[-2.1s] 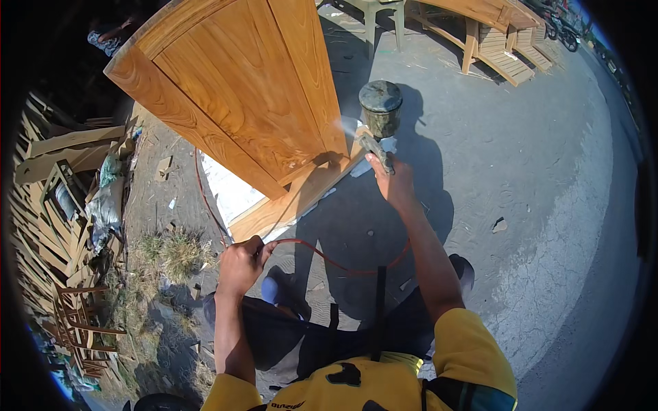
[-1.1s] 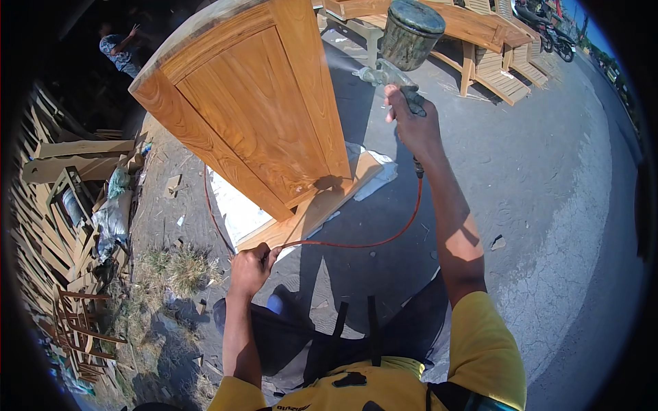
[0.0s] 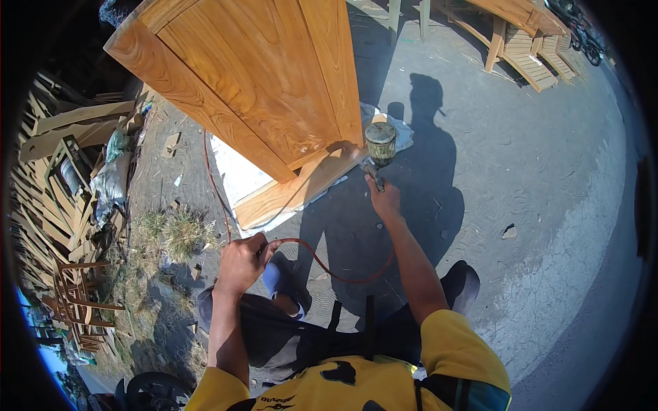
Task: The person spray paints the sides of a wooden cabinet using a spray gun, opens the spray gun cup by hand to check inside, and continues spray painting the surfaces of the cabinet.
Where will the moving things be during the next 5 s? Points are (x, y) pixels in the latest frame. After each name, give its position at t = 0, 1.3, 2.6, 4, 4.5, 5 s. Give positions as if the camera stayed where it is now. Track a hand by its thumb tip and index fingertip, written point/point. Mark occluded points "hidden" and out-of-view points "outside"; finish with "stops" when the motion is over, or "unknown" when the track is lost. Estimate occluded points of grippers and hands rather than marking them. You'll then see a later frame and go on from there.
metal spray gun with paint cup: (376, 162) (343, 150) (165, 34) outside (167, 15) (235, 133)
round grey spray cup lid: (380, 133) (343, 98) hidden hidden hidden (198, 60)
red air hose: (298, 240) (278, 222) (281, 213) (293, 210) (286, 210) (285, 222)
left hand: (277, 245)/(259, 251) (253, 224)/(241, 233) (261, 218)/(250, 228) (269, 215)/(256, 225) (265, 219)/(253, 228) (260, 225)/(249, 234)
right hand: (366, 176)/(373, 183) (341, 171)/(353, 167) (158, 79)/(206, 65) outside (144, 68)/(215, 67) (238, 162)/(274, 159)

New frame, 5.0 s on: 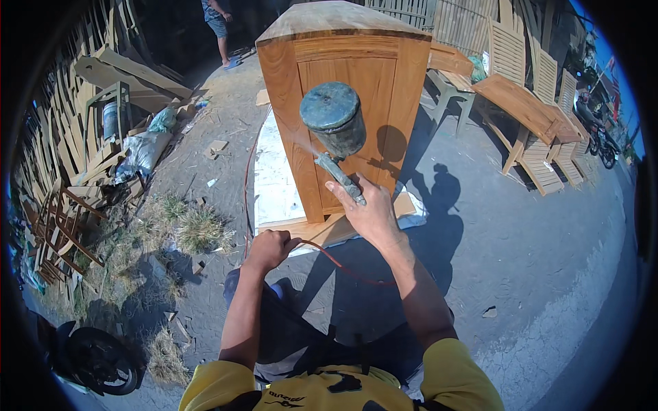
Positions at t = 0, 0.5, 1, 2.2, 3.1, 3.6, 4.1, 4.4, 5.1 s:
metal spray gun with paint cup: (333, 164) (459, 122) (506, 88) (426, 197) (473, 120) (499, 18) outside (344, 3) (430, 54)
round grey spray cup lid: (329, 105) (506, 86) (510, 52) (414, 177) (454, 82) outside outside outside (438, 18)
red air hose: (319, 248) (325, 249) (337, 338) (468, 264) (488, 248) (519, 230) (489, 246) (430, 265) (255, 255)
left hand: (299, 242)/(284, 247) (291, 245)/(275, 249) (266, 353)/(242, 362) (481, 292)/(484, 306) (493, 282)/(490, 302) (524, 270)/(512, 299) (512, 308)/(507, 335) (439, 348)/(443, 368) (190, 268)/(185, 295)
right hand: (332, 184)/(349, 192) (447, 136)/(448, 141) (509, 94)/(501, 109) (432, 207)/(433, 212) (485, 128)/(484, 137) (517, 28)/(510, 44) (369, 4)/(371, 28) (359, 10)/(370, 29) (433, 64)/(440, 85)

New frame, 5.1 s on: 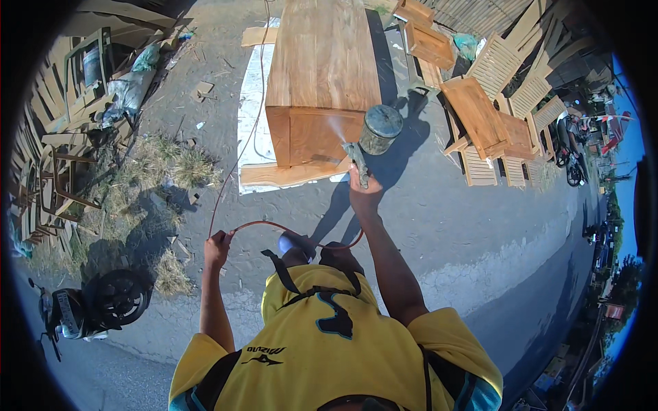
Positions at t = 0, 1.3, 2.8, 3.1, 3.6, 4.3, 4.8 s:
metal spray gun with paint cup: (361, 152) (273, 178) (173, 175) (151, 108) (168, 30) outside outside
round grey spray cup lid: (383, 120) (310, 164) (188, 188) (163, 100) (174, 16) outside outside
red air hose: (261, 222) (176, 197) (176, 88) (175, 56) (200, 35) outside outside
left hand: (232, 231)/(227, 242) (144, 182)/(138, 188) (145, 115)/(150, 107) (147, 102)/(162, 73) (173, 30)/(181, 18) outside outside
right hand: (355, 167)/(357, 170) (256, 182)/(260, 184) (158, 170)/(164, 177) (143, 121)/(156, 120) (155, 45)/(167, 42) outside outside

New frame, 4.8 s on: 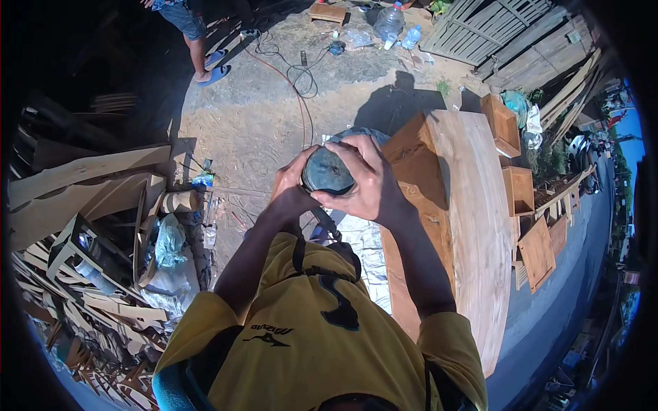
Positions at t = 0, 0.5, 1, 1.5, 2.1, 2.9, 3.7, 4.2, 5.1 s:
metal spray gun with paint cup: (323, 201) (341, 84) (368, 37) (397, 23) (472, 50) (520, 91) (526, 89) (516, 63) (466, 36)
round grey spray cup lid: (331, 171) (398, 81) (382, 22) (428, 11) (492, 49) (533, 89) (536, 99) (516, 53) (453, 25)
red air hose: (306, 118) (306, 45) (329, 6) (359, 8) hidden hidden (462, 37) (473, 78) (376, 51)
left hand: (330, 190)/(317, 150) (344, 97)/(338, 58) (363, 44)/(379, 18) (402, 33)/(407, 29) (470, 59)/(482, 62) (515, 93)/(527, 105) (524, 86)/(538, 100) (474, 75)/(474, 78) (487, 72)/(480, 77)
right hand: (321, 194)/(333, 144) (399, 82)/(407, 74) (386, 22)/(387, 19) (417, 14)/(429, 6) (485, 40)/(495, 49) (530, 83)/(540, 98) (523, 84)/(520, 89) (519, 64)/(513, 64) (475, 36)/(468, 41)

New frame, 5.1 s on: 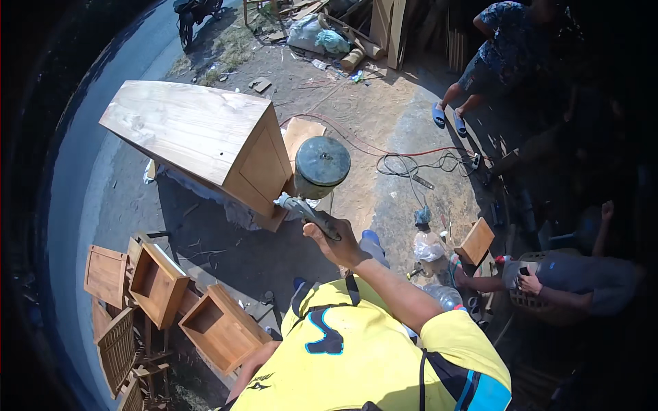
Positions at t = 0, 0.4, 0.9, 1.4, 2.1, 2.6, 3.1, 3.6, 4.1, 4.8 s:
metal spray gun with paint cup: (306, 203) (265, 232) (276, 194) (295, 133) (272, 194) (290, 146) (292, 138) (263, 189) (275, 145) (275, 141)
round grey spray cup lid: (323, 160) (262, 190) (267, 160) (303, 101) (260, 162) (291, 112) (289, 106) (247, 158) (267, 111) (262, 109)
red air hose: (350, 142) (335, 281) (295, 295) (290, 270) (285, 287) (287, 271) (295, 261) (281, 276) (279, 261) (287, 248)
left hand: (284, 346)/(283, 331) (325, 296)/(324, 292) (281, 324)/(274, 328) (282, 311)/(281, 320) (267, 321)/(267, 331) (271, 305)/(271, 316) (282, 297)/(283, 307) (262, 305)/(264, 317) (259, 294)/(260, 308) (271, 276)/(271, 289)
right hand: (300, 231)/(303, 227) (267, 260)/(267, 253) (273, 206)/(277, 211) (286, 142)/(292, 153) (274, 202)/(275, 205) (287, 154)/(294, 169) (290, 148)/(296, 157) (269, 199)/(273, 199) (273, 158)/(284, 166) (284, 154)/(290, 155)

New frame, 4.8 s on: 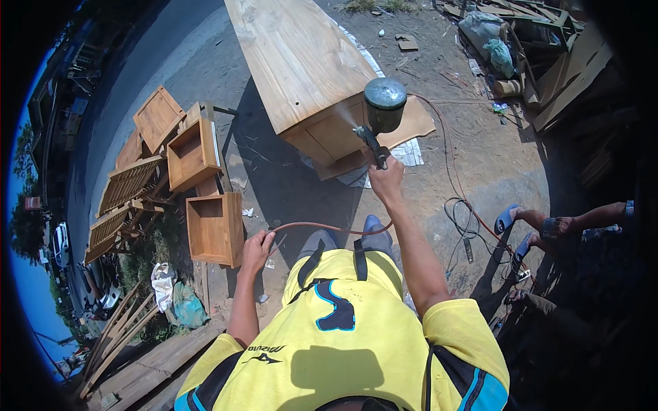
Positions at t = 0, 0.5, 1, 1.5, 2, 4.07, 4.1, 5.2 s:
metal spray gun with paint cup: (372, 135) (318, 151) (402, 128) (364, 146) (350, 161) (392, 159) stops
round grey spray cup lid: (386, 92) (315, 110) (421, 93) (377, 113) (370, 126) (396, 142) stops
red air hose: (305, 223) (297, 231) (319, 221) (300, 229) (282, 237) (354, 208) (355, 211) (361, 210)
left hand: (273, 234)/(265, 241) (264, 245)/(259, 252) (282, 231)/(275, 238) (271, 239)/(266, 246) (260, 244)/(259, 247) (339, 210)/(332, 209) (340, 211)/(334, 211) (380, 216)/(378, 215)
right hand: (367, 155)/(373, 158) (320, 172)/(333, 172) (393, 141)/(400, 154) (356, 165)/(361, 168) (343, 174)/(346, 178) (387, 166)/(391, 170) stops

